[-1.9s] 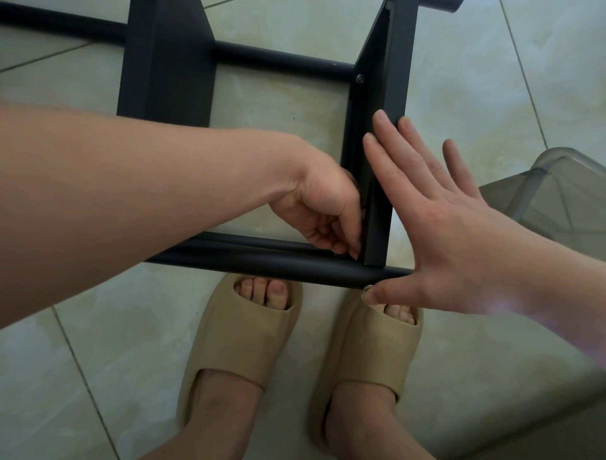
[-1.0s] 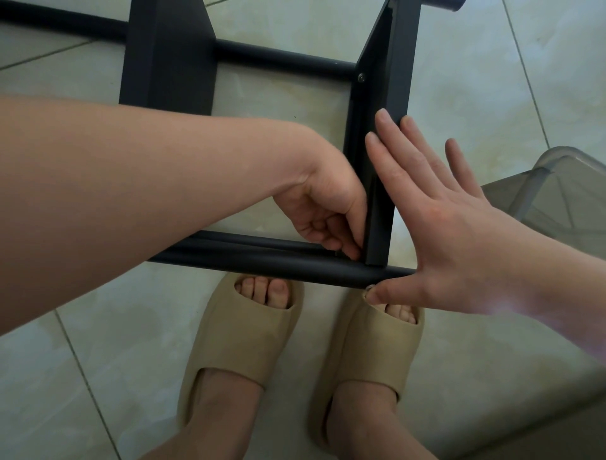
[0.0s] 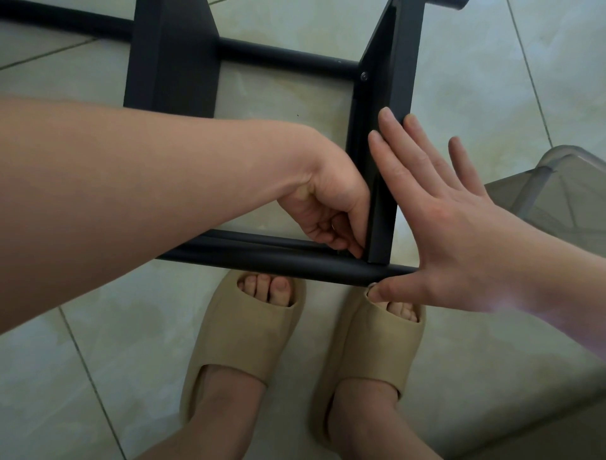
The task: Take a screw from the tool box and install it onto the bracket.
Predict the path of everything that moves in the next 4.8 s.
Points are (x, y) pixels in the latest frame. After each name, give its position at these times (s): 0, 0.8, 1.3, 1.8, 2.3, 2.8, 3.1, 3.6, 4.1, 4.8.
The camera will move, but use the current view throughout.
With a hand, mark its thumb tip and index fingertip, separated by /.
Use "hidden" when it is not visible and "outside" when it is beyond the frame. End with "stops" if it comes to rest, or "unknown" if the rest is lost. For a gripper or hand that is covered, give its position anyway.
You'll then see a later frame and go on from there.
left hand: (352, 247)/(365, 253) (352, 248)/(367, 236) (354, 250)/(370, 243) (355, 247)/(365, 252) stops

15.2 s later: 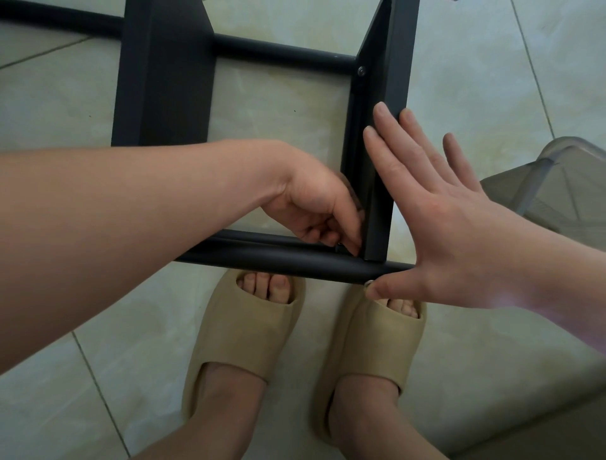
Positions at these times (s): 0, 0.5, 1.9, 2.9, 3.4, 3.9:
small silver wrench: hidden hidden hidden hidden outside (524, 250)
left hand: (347, 250)/(355, 249) (351, 250)/(355, 250) (348, 243)/(360, 243) (286, 217)/(271, 174) (561, 335)/(557, 249) (524, 281)/(502, 259)
right hand: (358, 299)/(366, 130) (359, 297)/(364, 130) (357, 298)/(365, 128) (389, 262)/(392, 134) outside (547, 262)/(528, 237)

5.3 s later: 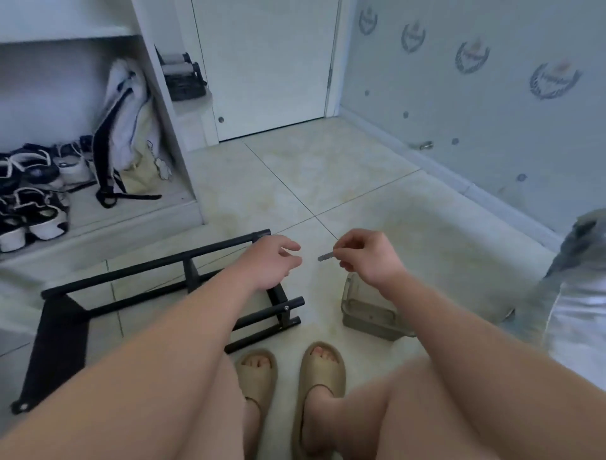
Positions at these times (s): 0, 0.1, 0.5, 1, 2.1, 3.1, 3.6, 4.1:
small silver wrench: (327, 256) (312, 262) (254, 293) (242, 282) (270, 306) stops
left hand: (300, 259)/(301, 250) (290, 269)/(293, 257) (248, 292)/(254, 293) (237, 271)/(240, 273) (262, 305)/(260, 310) (264, 308)/(258, 301) (271, 303)/(267, 301) (271, 300)/(272, 301)
right hand: (340, 256)/(338, 256) (325, 267)/(327, 265) (257, 302)/(265, 300) (249, 293)/(251, 290) (274, 308)/(264, 269) (274, 330)/(267, 281) stops

